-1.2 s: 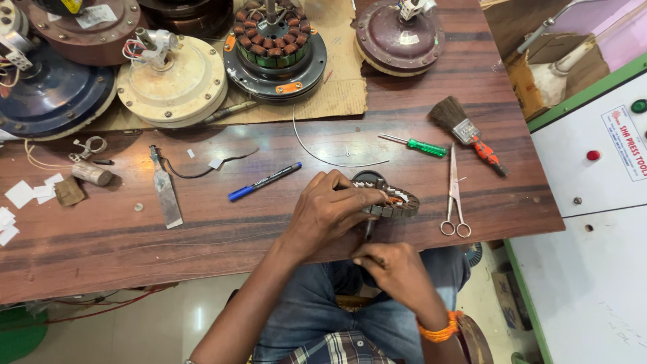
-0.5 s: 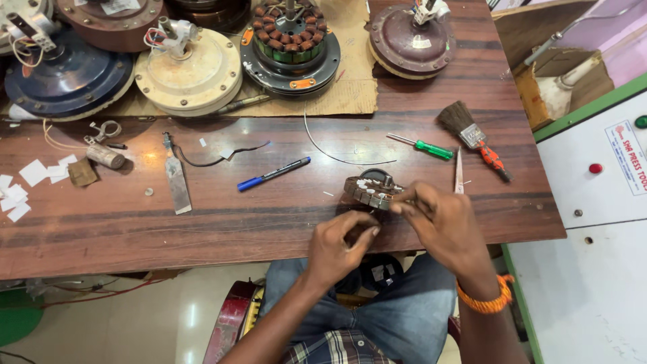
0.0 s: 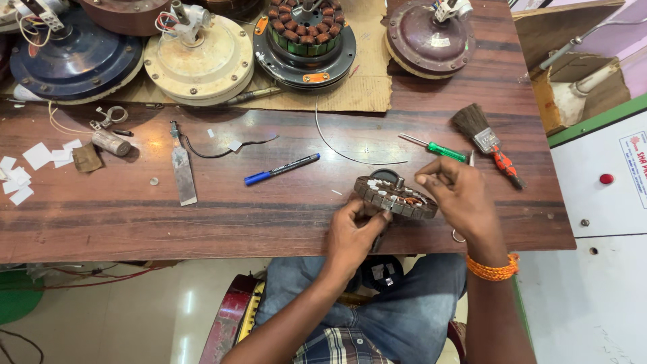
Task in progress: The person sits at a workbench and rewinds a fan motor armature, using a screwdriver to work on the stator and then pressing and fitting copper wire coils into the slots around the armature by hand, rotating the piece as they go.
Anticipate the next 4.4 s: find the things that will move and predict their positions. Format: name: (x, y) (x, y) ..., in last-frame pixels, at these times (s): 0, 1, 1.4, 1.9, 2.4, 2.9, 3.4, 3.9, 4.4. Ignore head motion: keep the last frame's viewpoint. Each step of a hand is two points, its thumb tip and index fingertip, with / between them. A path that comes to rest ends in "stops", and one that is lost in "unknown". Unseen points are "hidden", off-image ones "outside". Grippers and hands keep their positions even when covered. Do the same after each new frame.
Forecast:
left hand: (388, 214)/(385, 214) (384, 219)/(400, 195) (384, 241)/(403, 221) (383, 238)/(381, 231) (383, 221)/(382, 222) (383, 213)/(377, 213) (382, 212)/(397, 195) (386, 214)/(400, 195) (373, 205)/(401, 181)
right hand: (419, 179)/(420, 180) (409, 263)/(412, 260) (373, 260)/(375, 255) (407, 224)/(410, 221) (398, 182)/(400, 181) (429, 179)/(431, 182) (465, 207)/(464, 208) (393, 265)/(394, 258) (412, 267)/(421, 249)

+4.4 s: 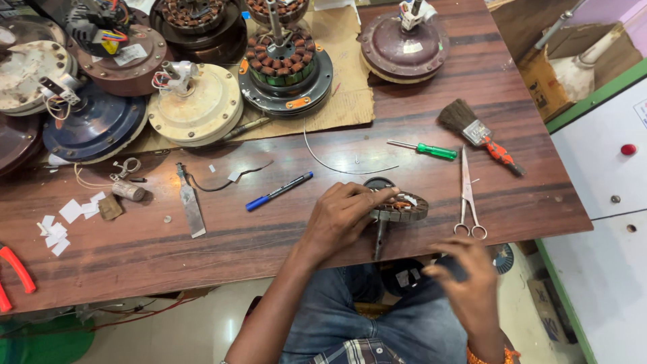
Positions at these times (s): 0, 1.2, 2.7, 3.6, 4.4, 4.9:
left hand: (373, 214)/(394, 188) (371, 216)/(388, 195) (382, 238)/(382, 231) (386, 219)/(384, 223) (378, 223)/(389, 203) (381, 223)/(391, 201)
right hand: (423, 270)/(430, 251) (409, 242)/(400, 225) (413, 248)/(418, 240) (405, 187)/(406, 185) (422, 228)/(418, 226) (398, 243)/(401, 237)

